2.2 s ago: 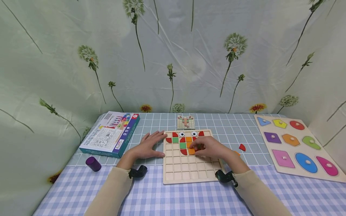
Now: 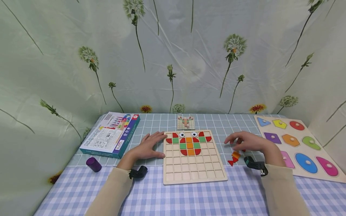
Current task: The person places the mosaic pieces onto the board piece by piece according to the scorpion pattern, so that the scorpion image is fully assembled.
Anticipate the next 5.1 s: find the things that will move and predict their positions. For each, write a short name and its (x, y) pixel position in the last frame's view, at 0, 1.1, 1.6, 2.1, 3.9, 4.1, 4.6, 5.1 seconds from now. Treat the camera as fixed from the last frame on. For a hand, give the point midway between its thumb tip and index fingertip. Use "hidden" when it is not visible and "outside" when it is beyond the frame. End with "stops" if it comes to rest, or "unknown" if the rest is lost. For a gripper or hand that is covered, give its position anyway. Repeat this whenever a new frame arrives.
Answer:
orange square tile: (236, 155) (234, 154) (232, 148) (228, 145) (201, 149) (198, 150) (193, 156) (192, 159)
right hand: (228, 148) (233, 154) (232, 151) (228, 145) (199, 149) (196, 151) (191, 157) (189, 159)

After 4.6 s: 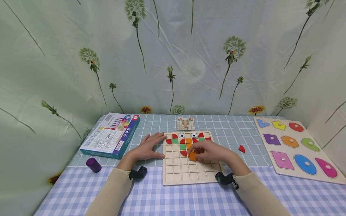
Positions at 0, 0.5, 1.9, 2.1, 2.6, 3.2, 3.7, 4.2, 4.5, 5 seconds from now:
red quarter-circle tile: (242, 149) (242, 149) (242, 149) (242, 149) (242, 149) (242, 149) (242, 149) (241, 148) (239, 148) (231, 147)
right hand: (191, 158) (189, 160) (197, 152) (203, 148) (214, 144) (229, 145) (237, 148) (237, 150) (235, 150) (230, 147)

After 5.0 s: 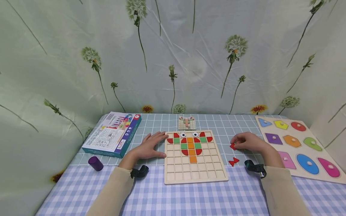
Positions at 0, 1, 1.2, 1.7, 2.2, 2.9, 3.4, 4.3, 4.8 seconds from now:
red quarter-circle tile: (232, 146) (224, 145) (222, 143) (217, 141) (210, 143) (202, 148) (194, 159) (194, 165) (194, 166)
right hand: (231, 147) (225, 146) (223, 145) (216, 142) (208, 145) (199, 150) (193, 161) (192, 166) (192, 165)

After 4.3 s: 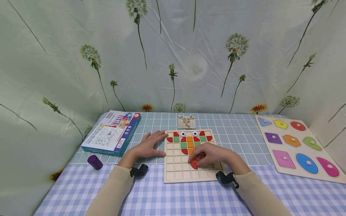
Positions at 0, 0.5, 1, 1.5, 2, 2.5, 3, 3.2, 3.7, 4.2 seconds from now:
small red triangle tile: (231, 162) (231, 162) (231, 162) (231, 162) (231, 162) (231, 162) (229, 163) (229, 162) (228, 158) (223, 151)
right hand: (191, 166) (191, 164) (196, 155) (213, 152) (226, 159) (229, 161) (227, 162) (227, 163) (225, 159) (222, 153)

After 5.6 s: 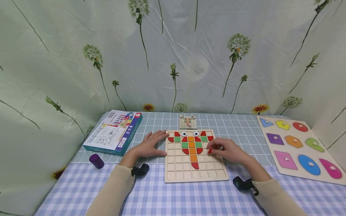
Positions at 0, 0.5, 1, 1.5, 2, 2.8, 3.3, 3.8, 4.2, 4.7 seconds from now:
small red triangle tile: (210, 151) (204, 155) (202, 159) stops
right hand: (208, 151) (203, 156) (200, 159) (199, 160) (198, 160) (199, 159) (206, 152) (219, 148) (226, 155) (229, 156)

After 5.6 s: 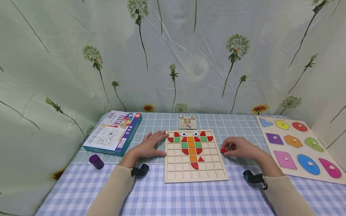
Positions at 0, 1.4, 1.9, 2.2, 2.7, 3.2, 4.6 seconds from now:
small red triangle tile: (223, 151) (206, 161) (204, 164) (203, 170) stops
right hand: (222, 153) (205, 165) (203, 168) (202, 174) stops

